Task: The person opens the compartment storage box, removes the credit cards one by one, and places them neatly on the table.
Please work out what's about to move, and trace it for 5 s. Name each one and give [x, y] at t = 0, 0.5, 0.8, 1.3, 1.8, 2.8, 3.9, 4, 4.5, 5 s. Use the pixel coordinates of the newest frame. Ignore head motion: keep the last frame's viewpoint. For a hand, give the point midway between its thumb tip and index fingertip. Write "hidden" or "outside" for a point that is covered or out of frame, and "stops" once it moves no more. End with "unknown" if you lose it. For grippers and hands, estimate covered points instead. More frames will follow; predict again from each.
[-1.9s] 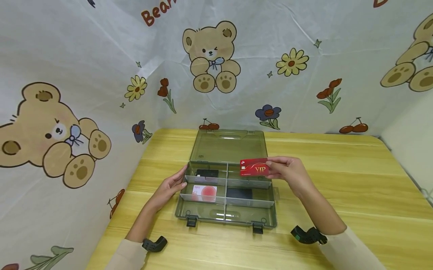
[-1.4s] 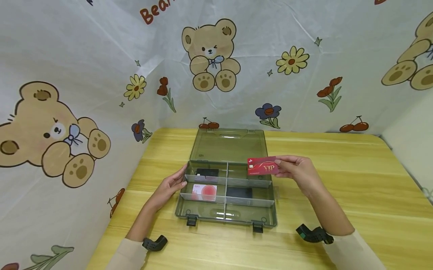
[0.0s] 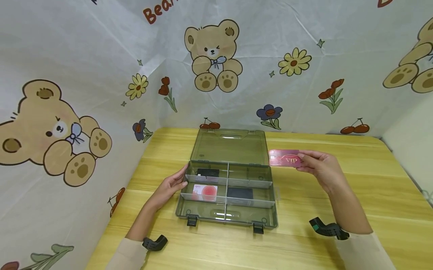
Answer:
red VIP card: [285, 158] [292, 156] [297, 154] [302, 153] [306, 153] [311, 159] [307, 168] stops
right hand: [301, 155] [309, 153] [313, 152] [320, 151] [324, 151] [327, 159] [322, 164] stops

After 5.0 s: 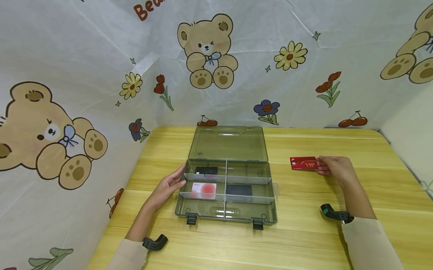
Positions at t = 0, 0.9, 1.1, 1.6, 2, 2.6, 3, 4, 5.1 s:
right hand: [323, 158] [324, 158] [324, 158] [326, 159] [328, 155] [320, 150] [312, 149] [281, 157] [248, 163]

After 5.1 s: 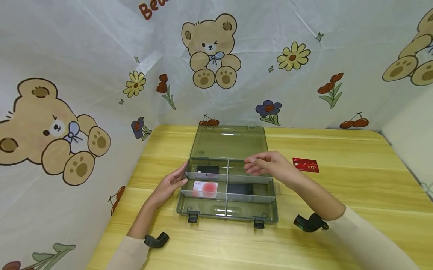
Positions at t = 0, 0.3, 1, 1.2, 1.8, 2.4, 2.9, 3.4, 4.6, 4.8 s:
right hand: [251, 162] [244, 158] [231, 156] [227, 156] [219, 158] [218, 158] [215, 161] [215, 161] [214, 161] [212, 163]

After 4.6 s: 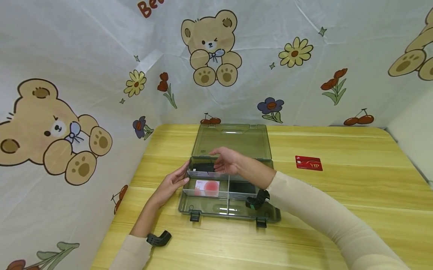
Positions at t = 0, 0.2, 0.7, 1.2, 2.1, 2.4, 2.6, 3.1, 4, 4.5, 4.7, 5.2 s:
black VIP card: [204, 168] [204, 168] [203, 168] [203, 166] [202, 162] [205, 160] [208, 159] [218, 159] [246, 160] [261, 157] [264, 156] [277, 149]
right hand: [215, 160] [213, 162] [212, 162] [211, 162] [212, 158] [216, 155] [219, 154] [232, 153] [262, 154] [276, 151] [279, 149] [292, 143]

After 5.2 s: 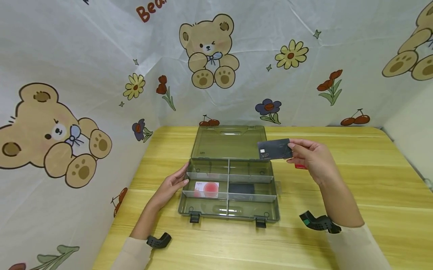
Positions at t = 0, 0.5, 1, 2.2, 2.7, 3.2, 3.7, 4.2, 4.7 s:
black VIP card: [275, 149] [290, 144] [302, 141] [326, 139] [332, 139] [340, 141] [343, 144] [343, 150] [344, 155]
right hand: [290, 143] [306, 139] [319, 136] [345, 134] [351, 135] [361, 137] [363, 140] unknown

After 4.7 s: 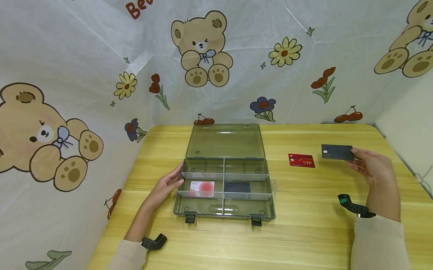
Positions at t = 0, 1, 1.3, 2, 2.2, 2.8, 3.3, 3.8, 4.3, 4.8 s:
black VIP card: [338, 152] [330, 160] [330, 160] [330, 161] [329, 161] [327, 161] stops
right hand: [354, 149] [346, 156] [346, 156] [348, 157] [348, 157] [345, 157] [345, 156] [350, 156] [343, 153] [333, 145]

